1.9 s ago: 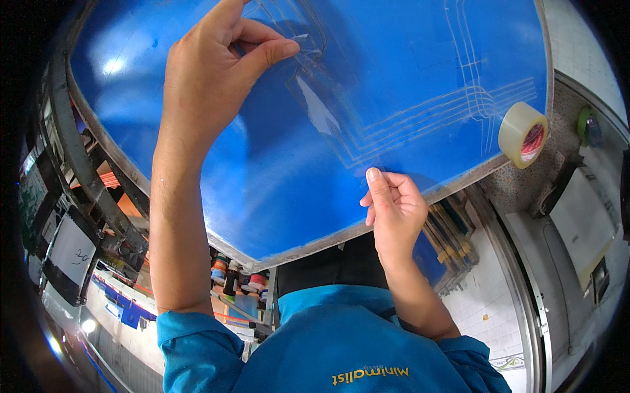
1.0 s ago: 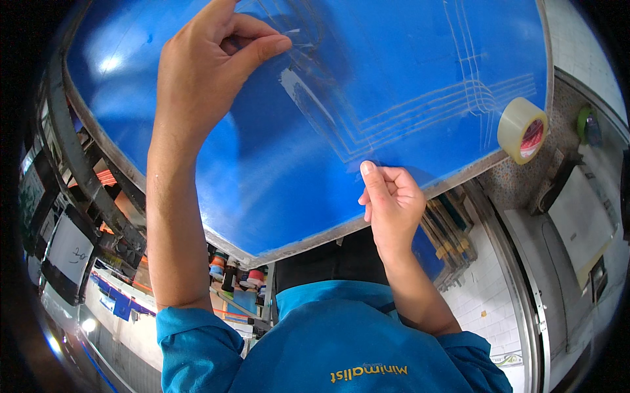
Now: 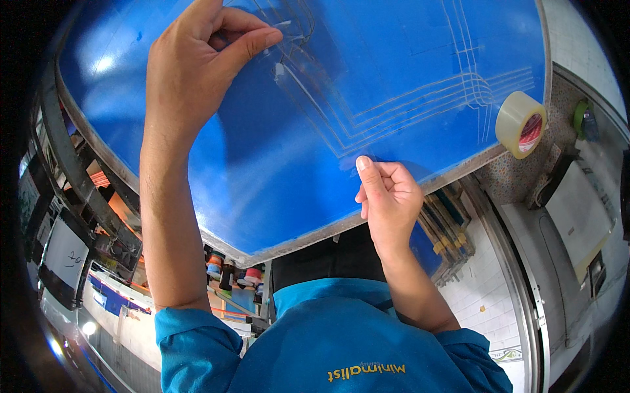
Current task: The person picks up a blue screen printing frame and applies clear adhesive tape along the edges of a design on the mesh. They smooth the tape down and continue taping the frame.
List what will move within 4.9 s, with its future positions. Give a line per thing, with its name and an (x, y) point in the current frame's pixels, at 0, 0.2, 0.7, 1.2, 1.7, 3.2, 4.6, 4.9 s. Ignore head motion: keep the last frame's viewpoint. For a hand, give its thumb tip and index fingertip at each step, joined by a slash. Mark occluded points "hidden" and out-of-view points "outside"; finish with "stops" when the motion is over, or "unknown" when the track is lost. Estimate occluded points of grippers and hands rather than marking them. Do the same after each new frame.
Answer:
roll of clear adhesive tape: (522, 125) (522, 125) (522, 125) (522, 125) (522, 125) (522, 125) (334, 107) (300, 68)
strip of clear tape: (317, 99) (320, 103) (326, 109) (320, 99) (317, 100) (313, 102) (295, 57) (300, 72)
left hand: (281, 27)/outside (280, 27)/outside (280, 27)/outside (279, 28)/outside (282, 27)/outside (278, 28)/outside (273, 24)/outside outside
right hand: (362, 161)/(363, 173) (365, 165)/(365, 177) (374, 179)/(376, 185) (366, 161)/(367, 172) (364, 161)/(365, 173) (494, 153)/(526, 141) (344, 173)/(335, 142) (312, 136)/(300, 106)

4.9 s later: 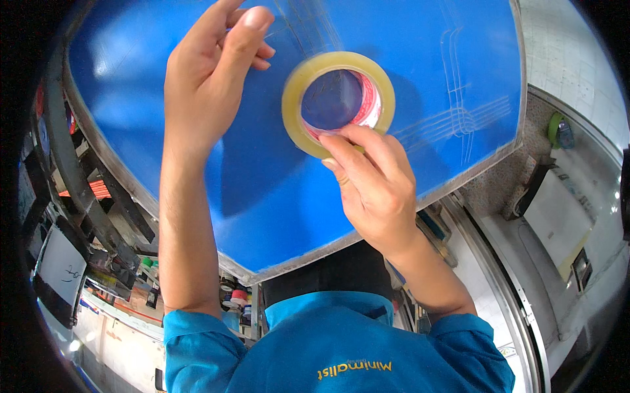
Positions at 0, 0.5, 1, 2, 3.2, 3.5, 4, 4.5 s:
roll of clear adhesive tape: (339, 105) (368, 152) (410, 229) (438, 253) (418, 258) (458, 236) (486, 129) (469, 119)
strip of clear tape: hidden hidden hidden hidden hidden (371, 232) (407, 144) (394, 142)
left hand: (260, 16)/outside (305, 154)/(288, 99) (351, 208)/(351, 159) (429, 242)/(429, 230) (375, 237)/(377, 234) (295, 213)/(301, 208) (325, 171)/(316, 161) (322, 167)/(283, 156)
right hand: (332, 162)/(330, 136) (360, 203)/(358, 184) (401, 262)/(404, 248) (440, 251)/(430, 248) (414, 294)/(431, 258) (445, 254)/(458, 207) (471, 119)/(471, 110) (456, 112)/(465, 110)

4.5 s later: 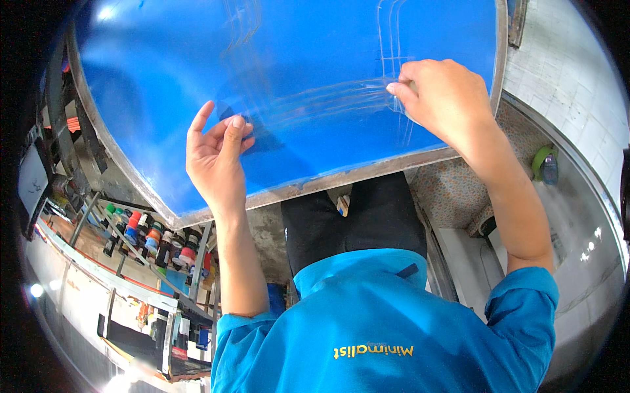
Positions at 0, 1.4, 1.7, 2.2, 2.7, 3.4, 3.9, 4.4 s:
roll of clear adhesive tape: (413, 96) (493, 239) (505, 74) (480, 63) stops
strip of clear tape: (317, 104) (319, 303) (274, 326) (274, 323) (310, 157) (302, 122) (303, 118) (303, 116)
left hand: (238, 117)/(213, 105) (136, 296)/(98, 276) (137, 294)/(107, 278) (148, 269)/(113, 262) (184, 188)/(149, 161) (214, 141)/(178, 118) (218, 136)/(181, 113) (219, 135)/(181, 110)
right hand: (397, 86)/(413, 88) (499, 297)/(516, 276) (488, 87)/(514, 62) (449, 253)/(480, 192) (399, 157)/(399, 155) (371, 111)/(370, 116) stops

